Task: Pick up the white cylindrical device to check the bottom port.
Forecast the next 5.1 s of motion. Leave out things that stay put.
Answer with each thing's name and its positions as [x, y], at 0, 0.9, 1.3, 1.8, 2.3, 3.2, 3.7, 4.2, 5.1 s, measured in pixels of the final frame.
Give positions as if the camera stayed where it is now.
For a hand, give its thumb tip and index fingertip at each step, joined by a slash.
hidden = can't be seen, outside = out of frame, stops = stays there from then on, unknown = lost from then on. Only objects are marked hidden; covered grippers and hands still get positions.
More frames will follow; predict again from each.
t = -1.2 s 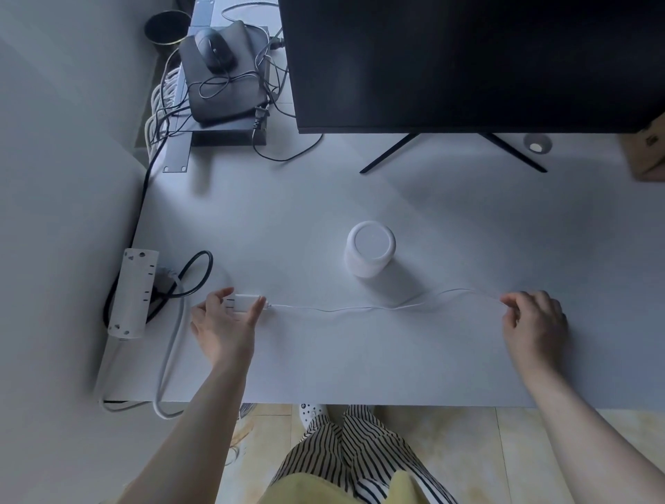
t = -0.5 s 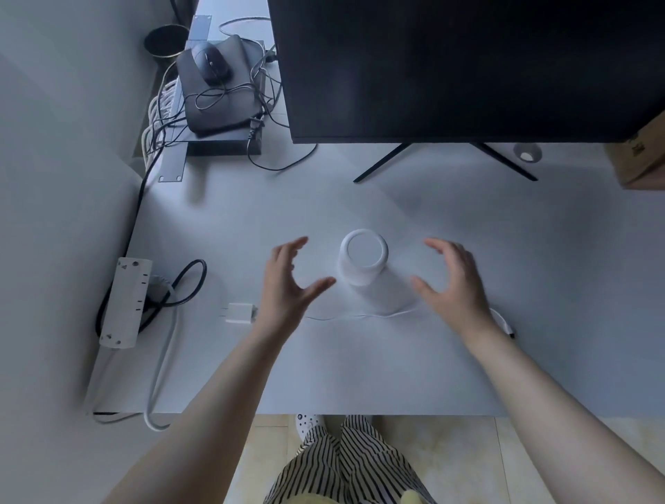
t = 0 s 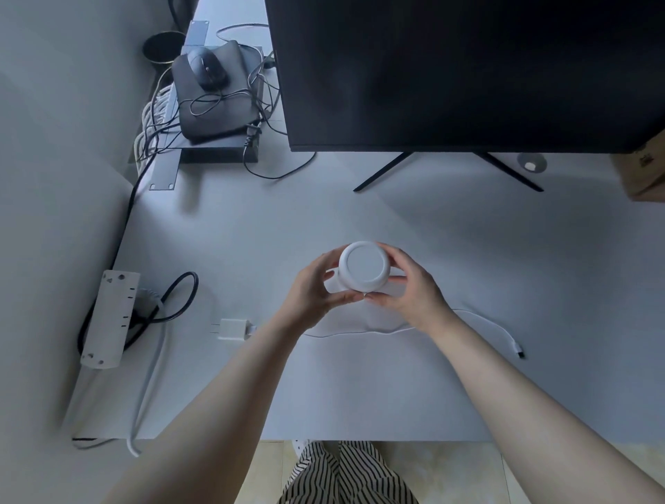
white cylindrical device: [364, 268] [356, 262] [358, 262] [368, 268] [356, 254] [349, 256] [350, 262] stops
left hand: [366, 294]/[356, 249] [349, 250]/[350, 271] [326, 261]/[336, 233] [365, 292]/[363, 230] [358, 282]/[348, 242] [347, 284]/[337, 246] [352, 288]/[333, 253] stops
right hand: [364, 296]/[375, 246] [362, 249]/[358, 256] [372, 240]/[365, 264] [376, 233]/[362, 271] [388, 273]/[371, 247] [358, 277]/[362, 248] [356, 293]/[359, 247] stops

